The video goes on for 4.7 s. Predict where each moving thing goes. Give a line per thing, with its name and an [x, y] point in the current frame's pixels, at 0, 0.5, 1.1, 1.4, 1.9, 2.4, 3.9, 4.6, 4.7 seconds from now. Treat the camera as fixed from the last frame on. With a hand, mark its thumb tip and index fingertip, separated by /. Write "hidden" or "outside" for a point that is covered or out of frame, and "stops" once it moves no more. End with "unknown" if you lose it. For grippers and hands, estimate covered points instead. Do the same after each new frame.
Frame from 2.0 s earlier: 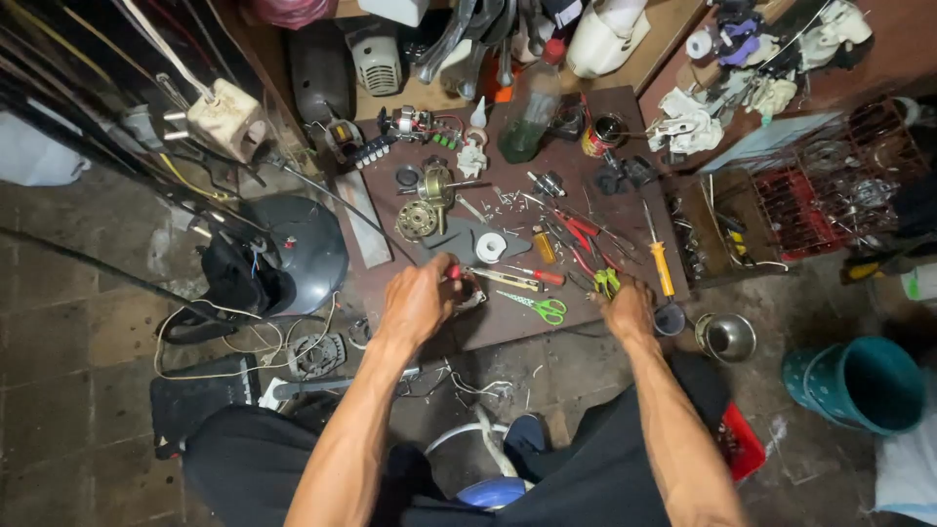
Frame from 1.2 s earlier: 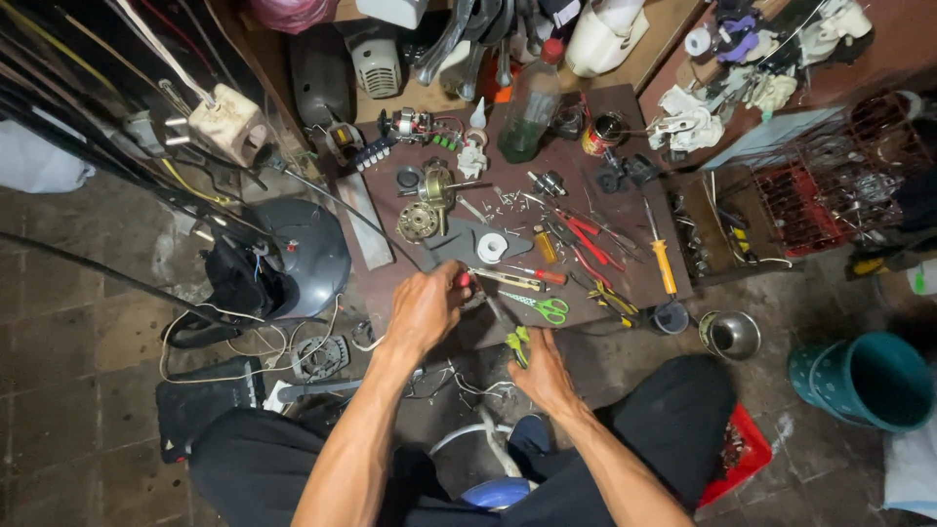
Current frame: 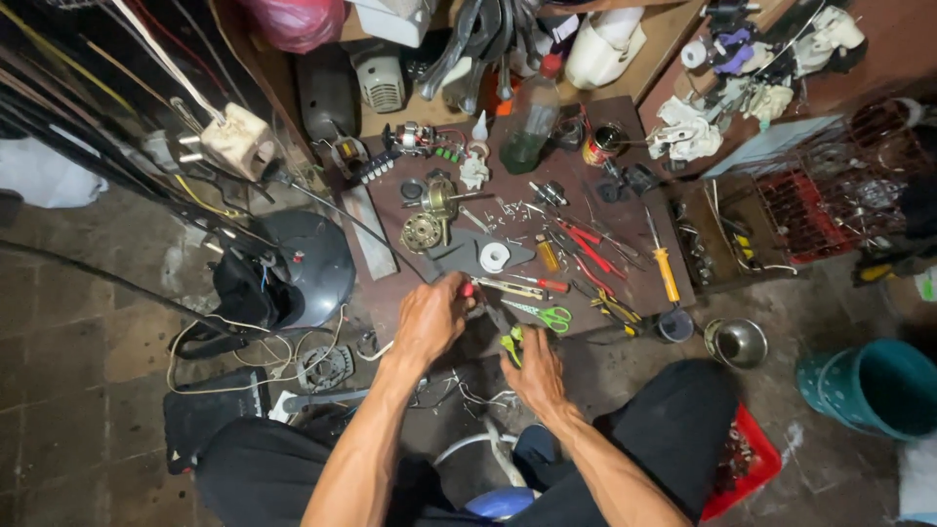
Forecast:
green-handled long-nose pliers: [511, 341] [511, 341] [500, 363] [512, 353] [540, 339] [537, 334] [522, 315] stops
left hand: [468, 307]/[467, 295] [461, 315]/[463, 296] [446, 315]/[456, 293] [457, 305]/[457, 292] stops
right hand: [504, 358]/[519, 335] [506, 359]/[517, 330] [495, 380]/[493, 369] [505, 368]/[510, 363] [546, 352]/[545, 345] [538, 350]/[544, 331] [509, 320]/[530, 320] stops

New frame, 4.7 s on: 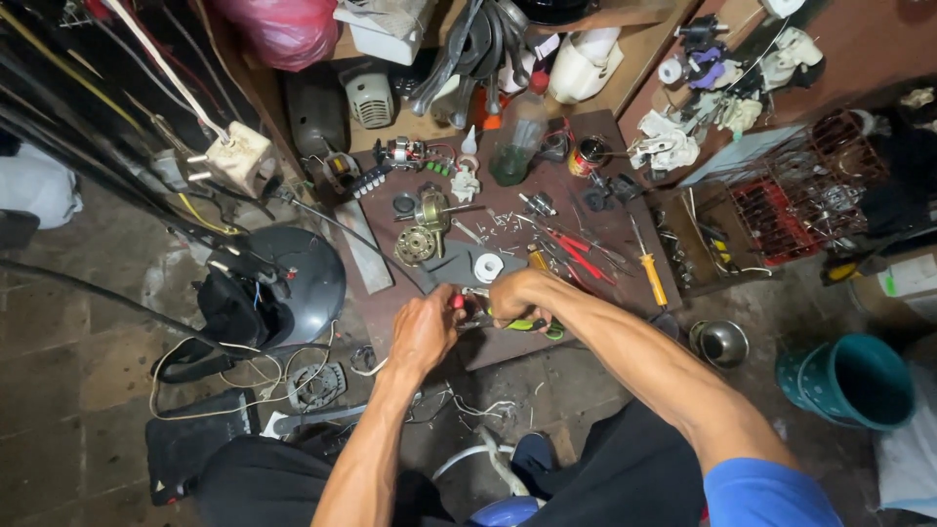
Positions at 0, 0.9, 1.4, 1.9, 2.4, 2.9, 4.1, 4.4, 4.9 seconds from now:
green-handled long-nose pliers: [518, 322] [520, 323] [520, 324] [519, 324] [509, 336] [503, 338] [501, 338] [501, 338] [511, 344]
right hand: [504, 327]/[522, 325] [507, 327]/[524, 322] [510, 325]/[525, 322] [524, 328]/[537, 327] [509, 343]/[520, 347] [500, 343]/[512, 349] [494, 339]/[513, 349] [494, 339]/[513, 349] [508, 348]/[522, 358]

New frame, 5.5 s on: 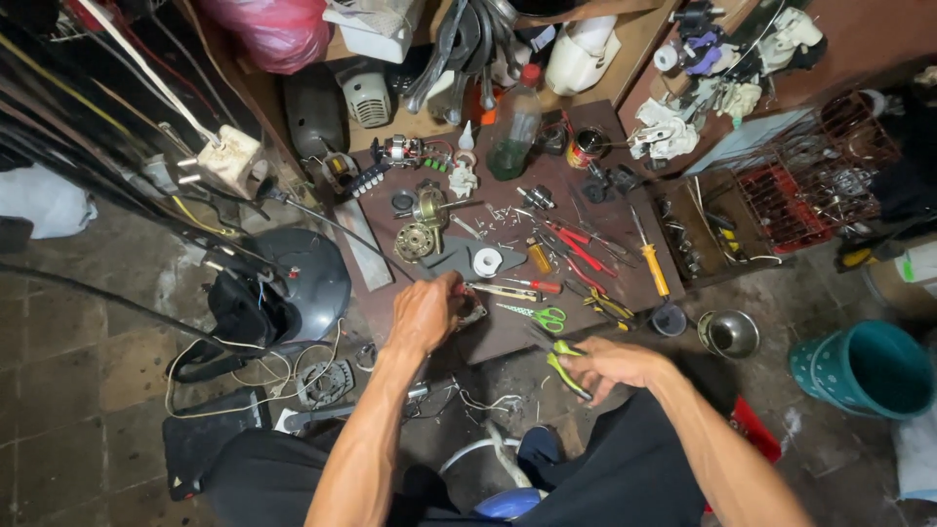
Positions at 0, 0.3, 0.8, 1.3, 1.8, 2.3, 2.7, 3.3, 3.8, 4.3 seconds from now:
green-handled long-nose pliers: [561, 356] [590, 319] [593, 281] [591, 282] [595, 290] stops
small red-topped tool: [457, 290] [457, 290] [456, 292] [459, 290] [462, 291] [464, 293] [463, 294] [469, 288] [462, 281] [471, 277]
left hand: [454, 310]/[459, 290] [456, 303]/[457, 292] [457, 306]/[457, 295] [458, 304]/[458, 290] [452, 312]/[457, 291] [420, 352]/[416, 341] [400, 406]/[398, 390] [391, 395]/[382, 406] stops
right hand: [560, 360]/[569, 368] [589, 312]/[591, 331] [583, 292]/[612, 282] [576, 294]/[597, 277] [469, 311]/[467, 264] [461, 309]/[463, 273] [460, 309]/[461, 286] [467, 299]/[469, 283] [462, 294]/[461, 277] [469, 290]/[469, 273]

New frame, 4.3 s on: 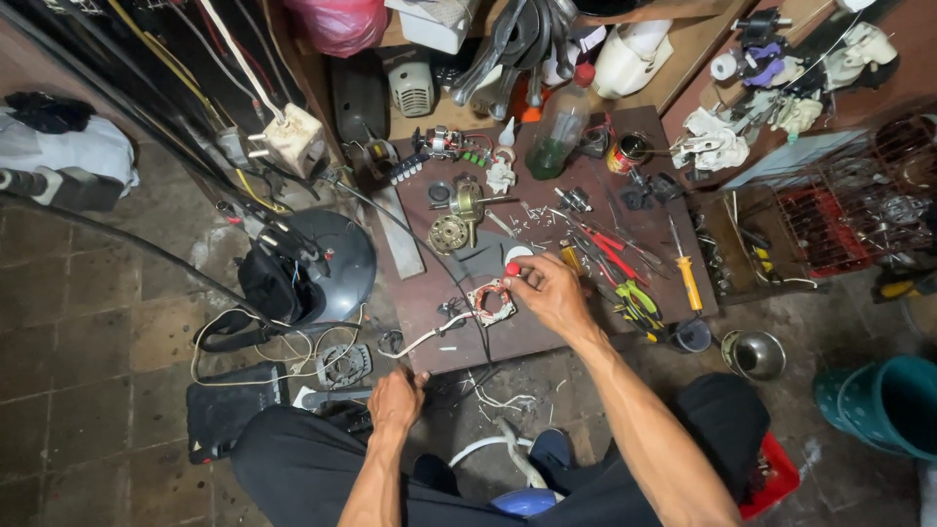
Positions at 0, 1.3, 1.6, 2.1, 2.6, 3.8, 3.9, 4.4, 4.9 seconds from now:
small red-topped tool: [512, 271] [508, 296] [504, 298] [494, 289] [489, 290] [501, 281] [503, 278] [524, 290] [520, 297]
right hand: [509, 284]/[511, 267] [512, 311]/[504, 294] [509, 313]/[502, 295] [497, 303]/[492, 289] [491, 303]/[487, 288] [501, 295]/[501, 278] [505, 292]/[504, 273] [531, 303]/[530, 286] [524, 310]/[522, 293]

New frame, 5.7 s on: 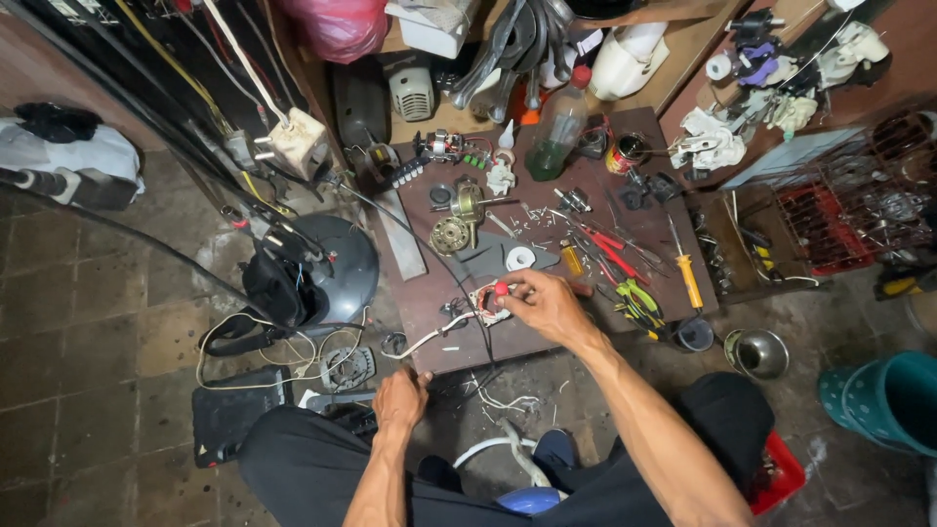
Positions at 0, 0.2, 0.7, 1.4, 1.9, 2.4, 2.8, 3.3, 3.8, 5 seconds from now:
small red-topped tool: [501, 290] [499, 284] [496, 280] [494, 274] [500, 270] [514, 272] [516, 288] [509, 294] [497, 298] [507, 275]
right hand: [503, 303]/[503, 284] [500, 298]/[500, 278] [499, 292]/[494, 266] [500, 282]/[494, 258] [500, 279]/[497, 257] [518, 283]/[514, 258] [521, 300]/[514, 269] [510, 303]/[502, 285] [500, 306]/[490, 288] [508, 284]/[499, 265]

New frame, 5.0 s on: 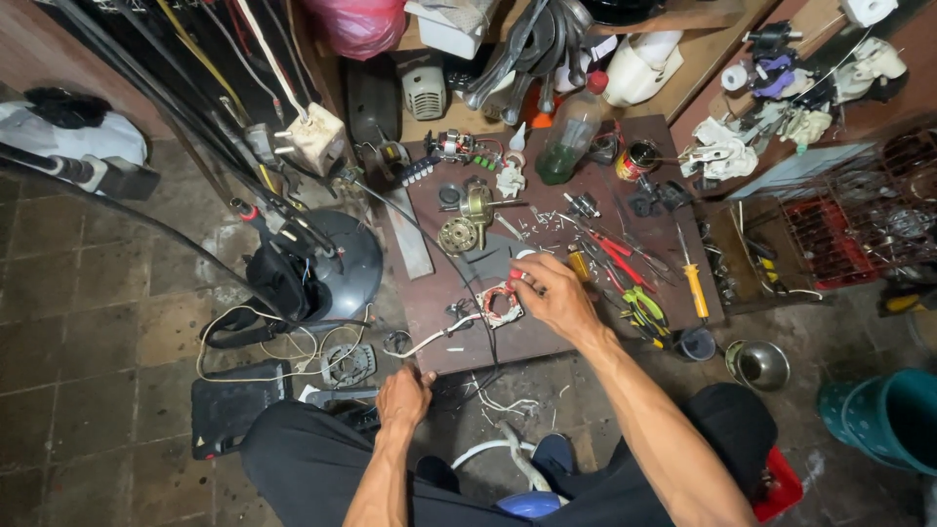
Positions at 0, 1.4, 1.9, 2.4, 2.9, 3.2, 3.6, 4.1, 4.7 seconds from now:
left hand: [431, 375]/[418, 382] [430, 374]/[417, 381] [431, 373]/[417, 381] [430, 374]/[417, 380] [430, 373]/[418, 381] [431, 373]/[418, 380] [430, 373]/[417, 381] [432, 375]/[418, 380] [402, 339]/[394, 345]
right hand: [516, 284]/[508, 266] [508, 299]/[508, 271] [524, 300]/[521, 271] [505, 300]/[500, 274] [523, 291]/[519, 263] [527, 298]/[523, 269] [525, 296]/[520, 268] [522, 287]/[519, 262] [528, 286]/[520, 269]

